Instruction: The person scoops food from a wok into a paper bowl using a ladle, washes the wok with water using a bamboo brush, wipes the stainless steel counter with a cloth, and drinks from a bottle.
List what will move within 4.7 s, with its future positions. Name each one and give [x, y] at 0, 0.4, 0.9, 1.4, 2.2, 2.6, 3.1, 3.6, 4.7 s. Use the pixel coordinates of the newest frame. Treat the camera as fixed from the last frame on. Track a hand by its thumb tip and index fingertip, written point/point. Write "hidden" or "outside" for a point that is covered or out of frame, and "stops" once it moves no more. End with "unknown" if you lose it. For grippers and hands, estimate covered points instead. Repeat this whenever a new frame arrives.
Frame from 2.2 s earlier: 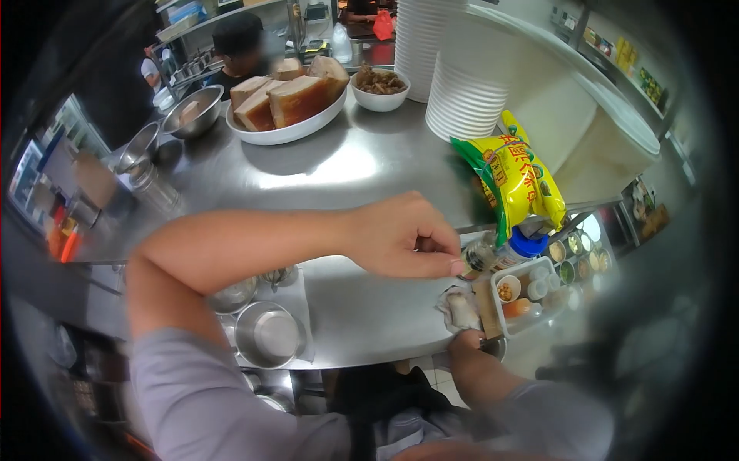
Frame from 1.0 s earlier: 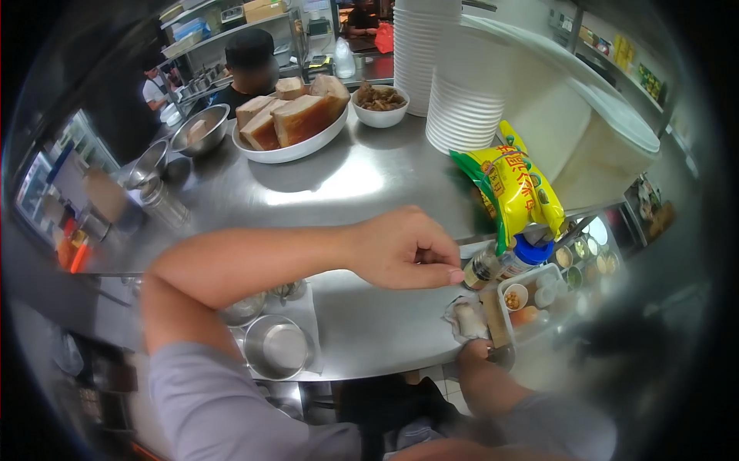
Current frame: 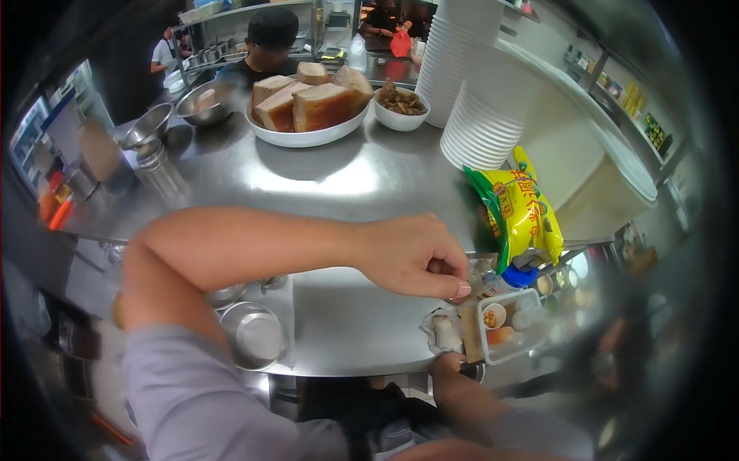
right hand: [433, 322]/[437, 315] [443, 317]/[441, 313] [446, 319]/[446, 316] [444, 321]/[445, 315] [444, 323]/[445, 318] [444, 322]/[446, 317] [441, 324]/[445, 317] [445, 323]/[446, 319] [455, 333]/[443, 315]

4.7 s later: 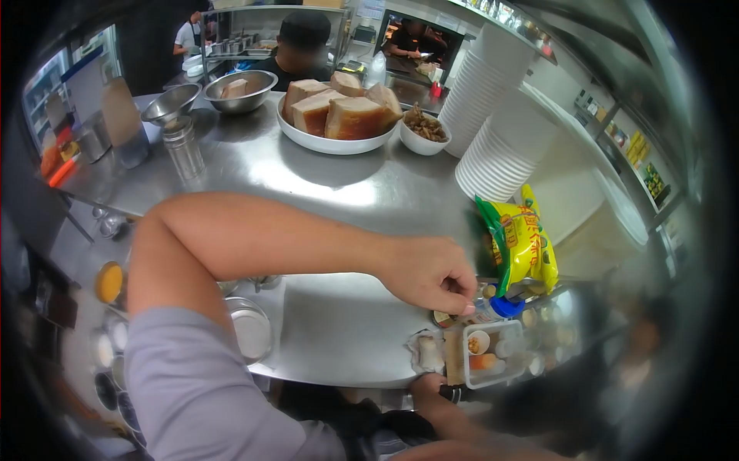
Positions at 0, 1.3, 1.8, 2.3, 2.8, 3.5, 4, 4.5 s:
right hand: [441, 353]/[431, 336] [427, 339]/[426, 334] [430, 337]/[427, 333] [427, 339]/[425, 336] [433, 353]/[428, 349] [438, 354]/[430, 350] [441, 356]/[430, 352] [435, 343]/[436, 342]

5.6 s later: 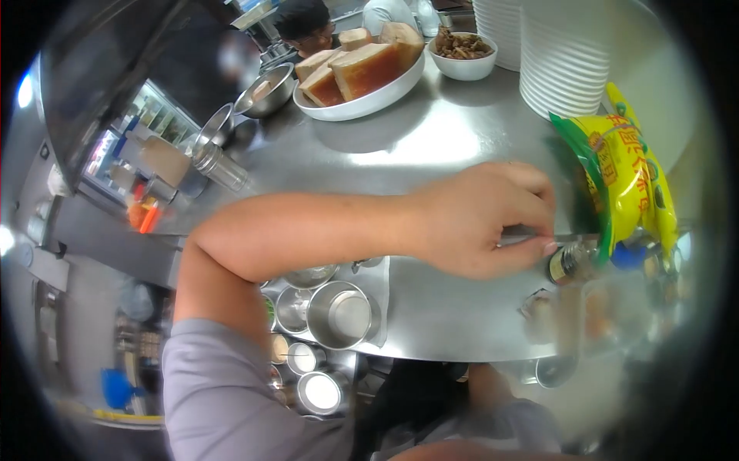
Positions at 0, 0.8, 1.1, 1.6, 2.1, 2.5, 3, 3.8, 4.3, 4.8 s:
black insulated bottle: hidden hidden hidden [461, 399] [477, 378] [476, 361] [472, 358] [469, 367] [469, 365] [499, 377]
black bottle lid with loop handle: hidden hidden hidden [465, 397] [488, 383] [482, 366] [485, 368] [474, 374] [474, 368] [499, 387]
left hand: [538, 250]/[537, 243] [536, 253]/[540, 248] [536, 254]/[540, 249] [543, 249]/[545, 243] [493, 404]/[522, 386] [473, 387]/[501, 354] [498, 374]/[513, 369] [505, 351]/[487, 356] [505, 361]/[496, 348] [476, 363]/[487, 357]
right hand: [462, 334]/[470, 333] [455, 344]/[464, 333] [452, 365]/[470, 346] [455, 414]/[479, 385] [463, 385]/[502, 351] [461, 369]/[499, 330] [464, 366]/[481, 337] [455, 373]/[489, 333] [450, 370]/[492, 333] [469, 380]/[532, 345]

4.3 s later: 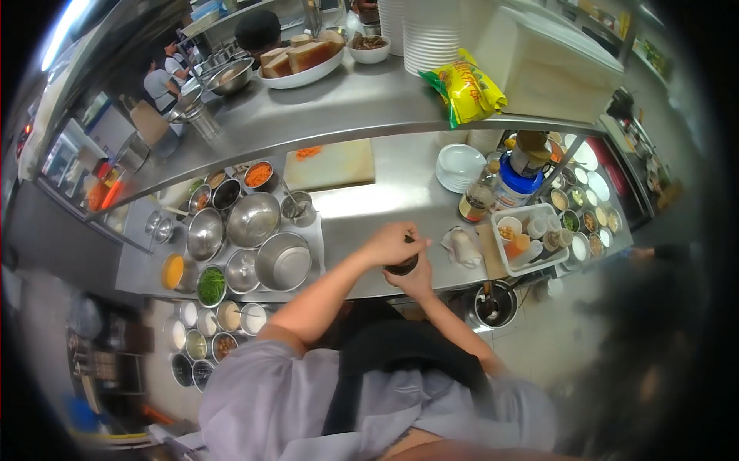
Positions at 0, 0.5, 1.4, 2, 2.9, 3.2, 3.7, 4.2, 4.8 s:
black insulated bottle: [401, 266] [424, 252] [500, 273] [522, 299] hidden hidden hidden hidden hidden
black bottle lid with loop handle: [403, 256] [418, 231] [315, 78] [310, 83] stops
left hand: [425, 241]/[416, 237] [393, 209]/[400, 207] [361, 107]/[355, 97] [358, 111]/[356, 98] stops
right hand: [385, 272]/[412, 237] [400, 258]/[441, 221] [462, 305]/[546, 192] [484, 256]/[591, 254] unknown

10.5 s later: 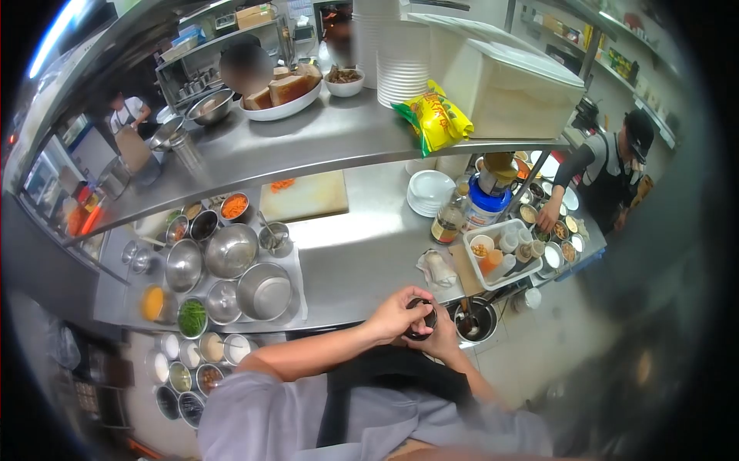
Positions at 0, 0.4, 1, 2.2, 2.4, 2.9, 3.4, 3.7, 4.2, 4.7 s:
black insulated bottle: [419, 326] [410, 327] [402, 322] [411, 312] [411, 310] [396, 326] [384, 325] hidden hidden hidden
black bottle lid with loop handle: [420, 315] [410, 317] [399, 311] [409, 300] [411, 297] [401, 323] [384, 323] hidden hidden hidden
left hand: [431, 309]/[432, 300] [419, 305]/[418, 298] [404, 299]/[402, 292] [419, 302]/[410, 286] [422, 300]/[418, 283] [298, 148]/[295, 139] [284, 127]/[276, 117] [281, 133]/[275, 127] [284, 133]/[274, 135] [284, 137]/[275, 138]
right hand: [405, 339]/[430, 295] [396, 339]/[422, 297] [391, 334]/[413, 290] [391, 327]/[416, 281] [396, 330]/[409, 285] [401, 344]/[403, 308] [382, 330]/[388, 311] [369, 310]/[374, 295] [364, 305]/[371, 293] [389, 362]/[388, 353]

